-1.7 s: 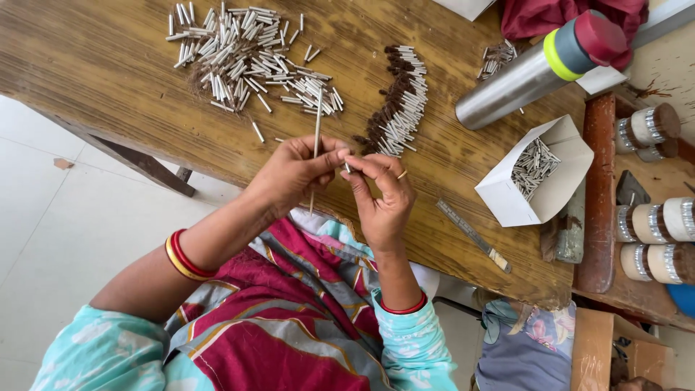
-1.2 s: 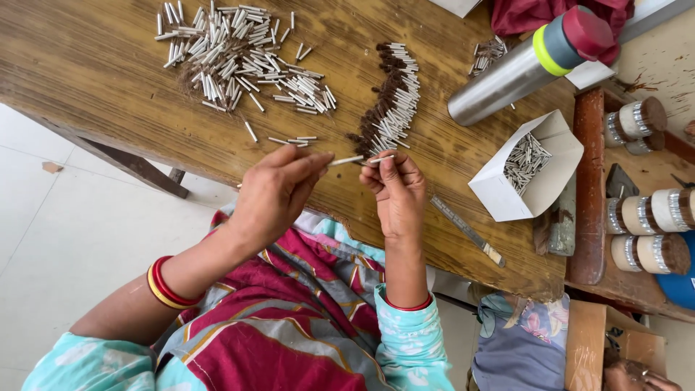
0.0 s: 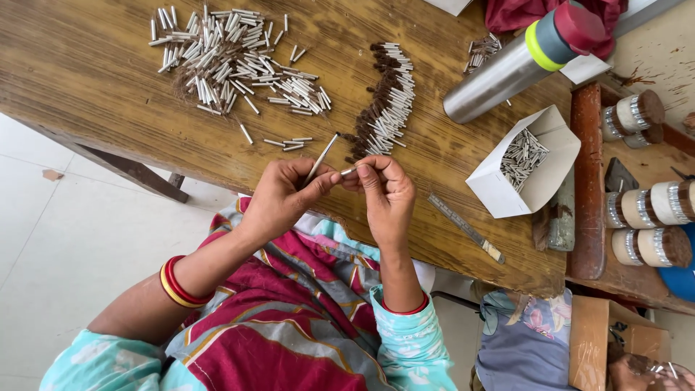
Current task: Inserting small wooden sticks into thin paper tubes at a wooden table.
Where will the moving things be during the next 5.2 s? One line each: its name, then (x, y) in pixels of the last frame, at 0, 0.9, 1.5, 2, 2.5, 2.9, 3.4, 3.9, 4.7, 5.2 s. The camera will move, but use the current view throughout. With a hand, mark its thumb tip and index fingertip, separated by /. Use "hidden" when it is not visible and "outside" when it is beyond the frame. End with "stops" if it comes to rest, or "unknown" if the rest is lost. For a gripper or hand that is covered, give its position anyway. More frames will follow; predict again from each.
thin wooden stick: (306, 179) (298, 138) (293, 163) (301, 176) (304, 181) (305, 180) (298, 200) (300, 144) (299, 176) (306, 181)
small white tube: (349, 172) (375, 146) hidden hidden hidden hidden hidden hidden hidden hidden
small white tube: hidden hidden (331, 181) (370, 165) (346, 171) (348, 169) (379, 136) hidden hidden hidden
small white tube: hidden hidden hidden hidden hidden hidden hidden hidden (371, 164) (348, 171)
left hand: (334, 180)/(337, 183) (310, 146)/(313, 136) (312, 154)/(323, 139) (319, 184)/(330, 164) (331, 180)/(334, 181) (333, 181)/(332, 184) (314, 206)/(317, 200) (319, 147)/(328, 123) (316, 183)/(324, 166) (333, 181)/(334, 183)
right hand: (364, 166)/(358, 164) (377, 148)/(377, 136) (332, 186)/(331, 178) (375, 166)/(371, 163) (355, 172)/(351, 163) (363, 165)/(357, 162) (381, 138)/(382, 126) (355, 166)/(359, 153) (379, 163)/(374, 161) (346, 175)/(345, 169)

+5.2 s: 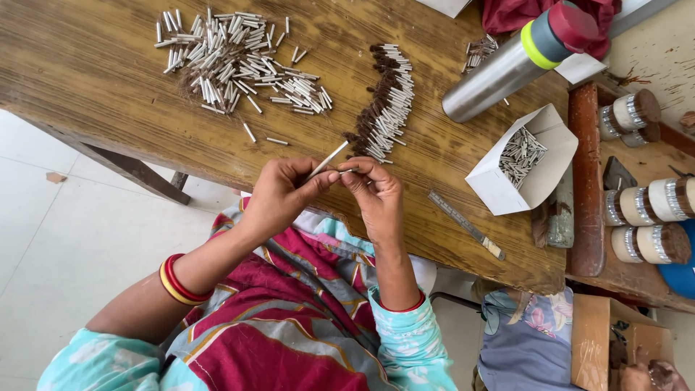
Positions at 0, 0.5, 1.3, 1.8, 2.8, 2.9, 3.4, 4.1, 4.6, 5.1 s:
thin wooden stick: (305, 180) (301, 180) (302, 169) (298, 176) (293, 181) (294, 180) (297, 181) (298, 186) (297, 204) (300, 161)
small white tube: hidden hidden (338, 172) (329, 177) (365, 165) (365, 165) (364, 167) (336, 176) (379, 134) hidden
small white tube: (277, 141) (277, 141) (277, 141) (277, 141) (277, 141) (277, 141) (277, 141) (277, 141) (277, 141) (336, 171)
left hand: (332, 180)/(333, 183) (337, 182)/(331, 180) (326, 175)/(327, 161) (319, 178)/(321, 158) (308, 187)/(314, 170) (307, 185)/(313, 169) (311, 187)/(318, 171) (324, 186)/(327, 188) (314, 207)/(315, 202) (323, 169)/(320, 157)
right hand: (345, 174)/(344, 169) (355, 173)/(347, 169) (343, 180)/(345, 162) (329, 181)/(331, 172) (373, 166)/(369, 162) (372, 167)/(369, 161) (369, 168)/(365, 164) (356, 169)/(351, 167) (384, 140)/(383, 126) (334, 176)/(336, 167)

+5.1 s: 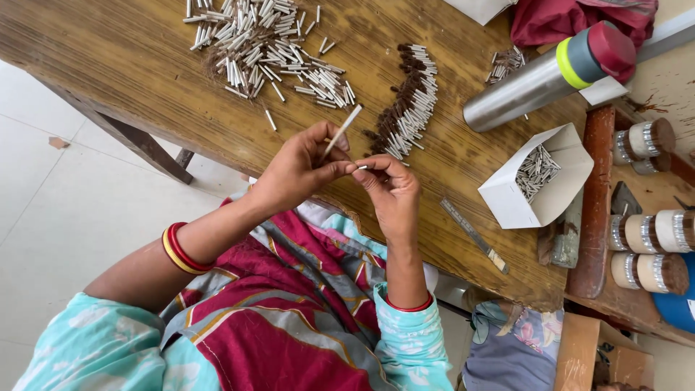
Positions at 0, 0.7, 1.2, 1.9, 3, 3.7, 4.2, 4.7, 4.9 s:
thin wooden stick: (326, 153) (321, 166) (320, 171) (251, 123) (312, 163) (319, 165) (325, 163) (328, 121) (327, 63)
small white tube: (361, 167) (384, 161) (360, 167) (402, 142) hidden hidden hidden hidden hidden
small white tube: (270, 119) (270, 119) (270, 119) hidden (383, 157) (385, 160) (361, 167) (399, 135) hidden
bunch of small white tubes: (327, 86) (327, 86) (327, 86) (327, 86) (327, 86) (327, 86) (327, 86) (327, 86) (340, 93)
left hand: (348, 164)/(346, 152) (335, 173)/(343, 158) (344, 174)/(344, 179) (268, 129)/(282, 115) (325, 171)/(333, 157) (333, 172)/(340, 159) (348, 172)/(351, 176) (339, 121)/(341, 117) (334, 60)/(337, 62)
right hand: (356, 172)/(359, 163) (383, 165)/(380, 159) (370, 166)/(367, 162) (402, 144)/(401, 131) (393, 156)/(389, 153) (388, 161)/(385, 156) (372, 164)/(368, 161) (402, 141)/(403, 132) (401, 136)/(402, 127)

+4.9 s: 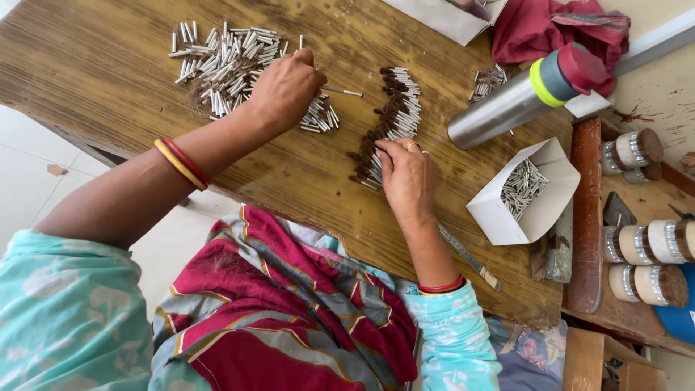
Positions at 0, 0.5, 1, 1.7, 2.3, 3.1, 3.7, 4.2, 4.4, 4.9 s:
thin wooden stick: (304, 85) (302, 127) (279, 139) (290, 191) (304, 190) (314, 115) (303, 150) (298, 182) (294, 184) (305, 180)
bunch of small white tubes: (317, 113) (313, 139) (297, 137) (288, 138) stops
small white tube: hidden hidden hidden (364, 181) (342, 189) (400, 148) hidden hidden hidden hidden
small white tube: hidden hidden hidden hidden hidden hidden (335, 182) (369, 171) (363, 173) (341, 178)
left hand: (310, 81)/(314, 83) (309, 128)/(316, 115) (295, 149)/(293, 122) (303, 194)/(310, 181) (326, 195)/(330, 198) (320, 119)/(322, 117) (309, 154)/(317, 138) (310, 190)/(319, 173) (308, 185)/(309, 176) (328, 187)/(329, 189)
right hand: (379, 152)/(379, 143) (369, 153)/(370, 141) (325, 183)/(322, 179) (370, 181)/(366, 175) (360, 183)/(355, 182) (401, 152)/(401, 140) (337, 183)/(339, 177) (374, 174)/(370, 170) (371, 176)/(369, 170) (361, 174)/(355, 170)

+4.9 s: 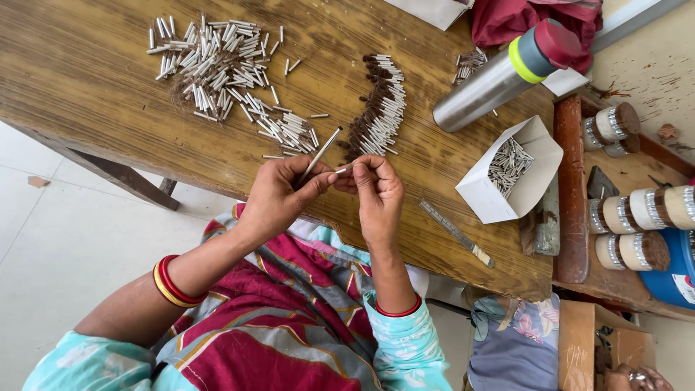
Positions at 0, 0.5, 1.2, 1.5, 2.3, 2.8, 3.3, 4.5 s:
thin wooden stick: (306, 174) (303, 117) (292, 172) (300, 173) (311, 176) (298, 86) (308, 155) (300, 186)
small white tube: (341, 171) (371, 139) hidden hidden hidden hidden hidden hidden
small white tube: (319, 115) (342, 135) (369, 159) (363, 163) (340, 174) (386, 148) hidden hidden
small white tube: hidden hidden hidden hidden hidden hidden (335, 164) (365, 175)
left hand: (329, 180)/(329, 181) (308, 116)/(309, 118) (306, 176)/(314, 159) (311, 182)/(319, 165) (330, 175)/(335, 175) (306, 89)/(305, 88) (327, 160)/(334, 159) (311, 195)/(321, 177)
right hand: (360, 165)/(354, 162) (374, 148)/(375, 128) (381, 158)/(373, 157) (373, 164)/(367, 162) (349, 173)/(342, 170) (388, 153)/(387, 140) (333, 175)/(340, 166) (366, 174)/(361, 173)

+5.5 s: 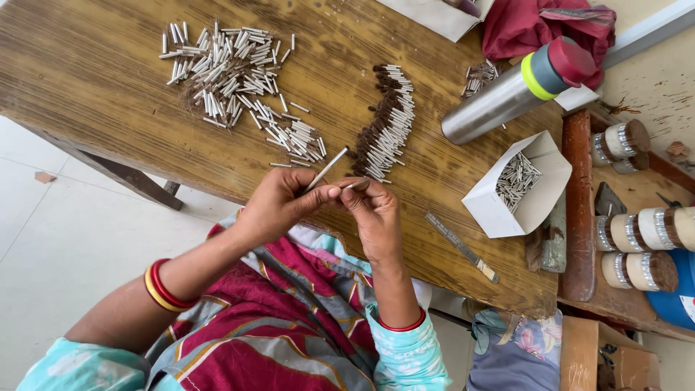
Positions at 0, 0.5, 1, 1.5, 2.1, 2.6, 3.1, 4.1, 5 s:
thin wooden stick: (307, 189) (290, 100) (304, 158) (298, 190) (301, 197) (280, 191) (281, 168) (280, 188) (282, 200)
small white tube: (347, 187) (382, 152) hidden hidden hidden hidden hidden hidden hidden
small white tube: hidden hidden (334, 186) (361, 174) (337, 188) (349, 188) (357, 162) hidden hidden
small white tube: hidden hidden hidden hidden hidden hidden hidden (354, 177) (332, 192)
left hand: (330, 188)/(331, 197) (296, 97)/(295, 99) (311, 157)/(317, 145) (310, 197)/(317, 182) (325, 199)/(322, 201) (313, 193)/(299, 188) (291, 172)/(293, 159) (297, 192)/(300, 178) (311, 201)/(318, 198)
right hand: (346, 191)/(341, 185) (382, 152)/(383, 146) (337, 189)/(338, 183) (363, 177)/(358, 174) (355, 182)/(351, 181) (359, 185)/(349, 184) (363, 170)/(364, 158) (357, 178)/(353, 177) (349, 189)/(350, 184)

